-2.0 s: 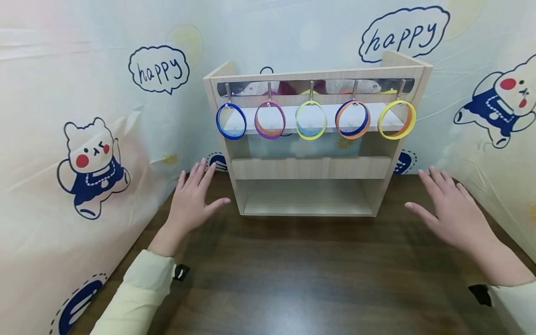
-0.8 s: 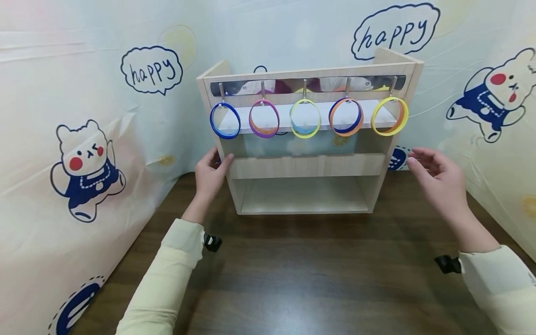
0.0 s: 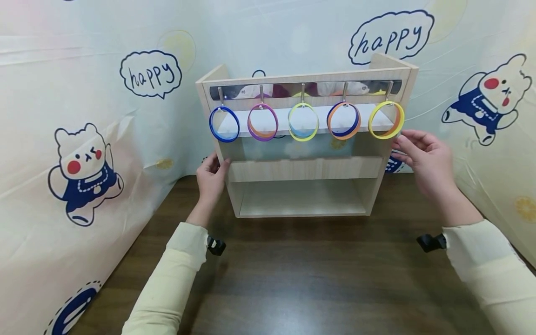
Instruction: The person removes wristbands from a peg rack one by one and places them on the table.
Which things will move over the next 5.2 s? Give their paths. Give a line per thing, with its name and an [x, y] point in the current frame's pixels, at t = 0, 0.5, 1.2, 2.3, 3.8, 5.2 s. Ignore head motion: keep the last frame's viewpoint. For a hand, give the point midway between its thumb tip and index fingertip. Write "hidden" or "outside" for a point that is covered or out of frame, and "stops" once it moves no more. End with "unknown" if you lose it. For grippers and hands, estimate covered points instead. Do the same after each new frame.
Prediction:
yellow wristband: [386, 120] [386, 121] [385, 121] [389, 120] [362, 138] [293, 210]
right hand: [392, 134] [387, 129] [387, 129] [393, 125] [371, 139] [298, 208]

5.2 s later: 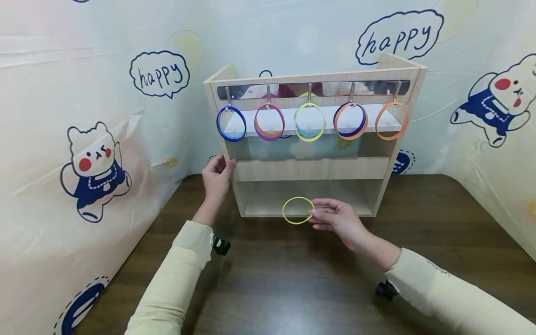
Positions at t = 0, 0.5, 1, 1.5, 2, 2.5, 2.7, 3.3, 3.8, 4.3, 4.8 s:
yellow wristband: [298, 210] [283, 224] [275, 230] [272, 232] [270, 236] stops
right hand: [304, 208] [288, 222] [279, 228] [274, 230] [271, 233] [272, 234] [272, 235] [274, 235] [280, 230] [298, 208] [326, 186]

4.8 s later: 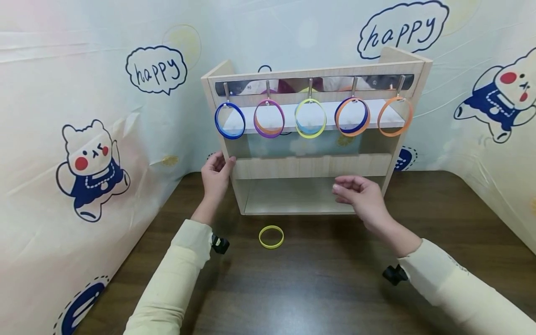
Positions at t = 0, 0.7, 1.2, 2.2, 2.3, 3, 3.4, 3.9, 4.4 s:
orange wristband: [395, 117] [395, 117] [395, 117] [395, 117] [395, 117] [397, 114] [404, 109] [402, 111] [373, 131]
right hand: [327, 184] [370, 155] [393, 136] [390, 129] [391, 128] [399, 124] [406, 117] [404, 121] [377, 138]

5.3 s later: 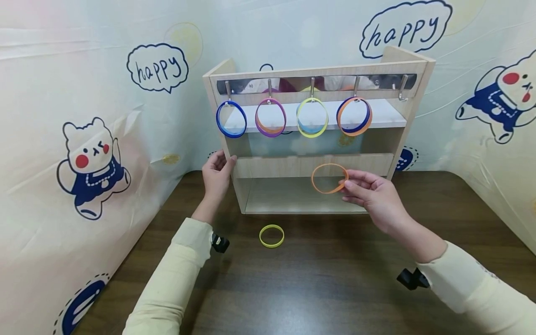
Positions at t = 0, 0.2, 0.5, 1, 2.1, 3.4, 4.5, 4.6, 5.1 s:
orange wristband: [330, 178] [323, 185] [315, 197] [305, 212] [300, 232] stops
right hand: [337, 178] [330, 185] [320, 197] [312, 212] [303, 231] [302, 231] [315, 208] [317, 202] [339, 166]

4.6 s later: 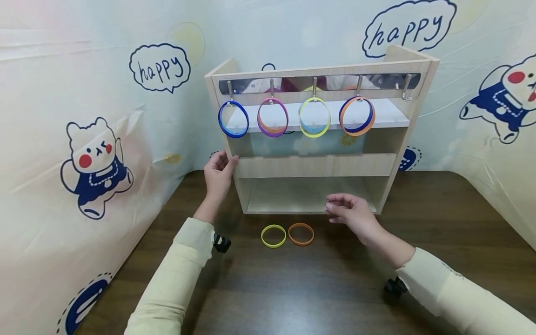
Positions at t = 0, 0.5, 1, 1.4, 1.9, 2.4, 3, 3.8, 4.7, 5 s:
orange wristband: [357, 116] [357, 116] [357, 116] [357, 116] [356, 117] [359, 116] [359, 114] [338, 157] [335, 198] [334, 211]
right hand: [319, 202] [342, 166] [362, 135] [362, 127] [359, 125] [363, 124] [365, 118] [346, 153] [339, 192] [338, 205]

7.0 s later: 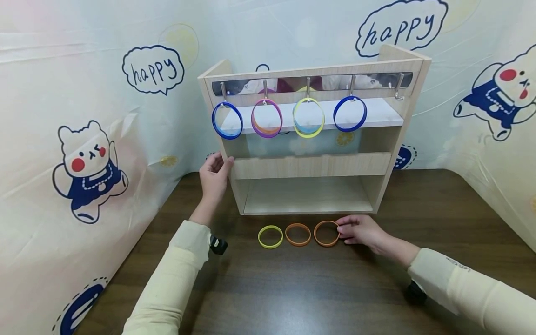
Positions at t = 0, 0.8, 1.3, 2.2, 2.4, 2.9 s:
right hand: [329, 227] [329, 230] [330, 229] [339, 191] [339, 182] [348, 152]

